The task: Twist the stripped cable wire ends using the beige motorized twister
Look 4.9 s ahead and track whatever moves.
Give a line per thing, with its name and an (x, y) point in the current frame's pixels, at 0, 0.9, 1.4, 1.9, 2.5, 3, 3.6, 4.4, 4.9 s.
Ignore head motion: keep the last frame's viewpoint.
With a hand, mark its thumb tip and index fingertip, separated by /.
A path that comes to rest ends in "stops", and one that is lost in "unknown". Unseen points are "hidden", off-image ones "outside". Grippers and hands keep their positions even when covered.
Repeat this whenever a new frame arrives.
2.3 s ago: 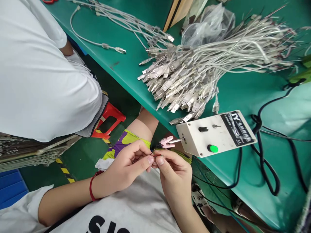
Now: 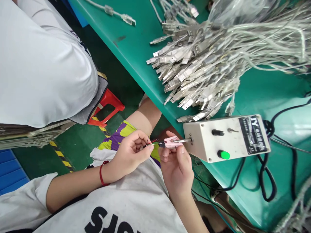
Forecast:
cable with thin stripped colored wire ends: (149, 144) (150, 144) (150, 144) (148, 152) (155, 159) (154, 161) (148, 146) stops
left hand: (157, 147)/(148, 145) (162, 146)/(149, 146) (157, 145)/(149, 146) (152, 152)/(145, 153) (159, 163)/(154, 160) (160, 167)/(155, 163) (154, 150)/(149, 146) (158, 144)/(150, 144) (159, 145)/(150, 145)
right hand: (179, 141)/(168, 134) (178, 142)/(168, 132) (225, 164)/(218, 146) (161, 162)/(158, 156) (159, 156)/(158, 157) (159, 153)/(157, 158) (181, 139)/(167, 129) (181, 138)/(168, 133) unknown

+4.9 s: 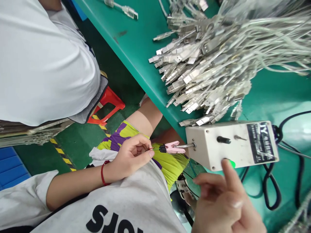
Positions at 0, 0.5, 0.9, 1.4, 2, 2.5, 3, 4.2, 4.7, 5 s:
cable with thin stripped colored wire ends: (149, 149) (145, 157) (152, 168) (150, 164) (153, 164) (153, 168) (150, 160) (149, 147) stops
left hand: (159, 151)/(150, 150) (152, 159)/(145, 159) (157, 172)/(150, 170) (155, 167)/(151, 167) (155, 167)/(153, 168) (155, 174)/(154, 175) (154, 164)/(150, 163) (156, 151)/(151, 149) (157, 150)/(150, 151) (153, 150)/(147, 151)

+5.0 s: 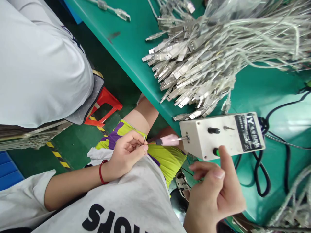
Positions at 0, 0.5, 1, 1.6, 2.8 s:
cable with thin stripped colored wire ends: (144, 143) (147, 161) (149, 163) (144, 146) (145, 143)
left hand: (149, 145)/(144, 146) (149, 162)/(146, 164) (148, 165)/(149, 166) (148, 148)/(145, 150) (150, 144)/(145, 147)
right hand: (218, 162)/(221, 144) (152, 161)/(150, 161) (155, 158)/(154, 160) (181, 137)/(162, 139) (227, 175)/(197, 147)

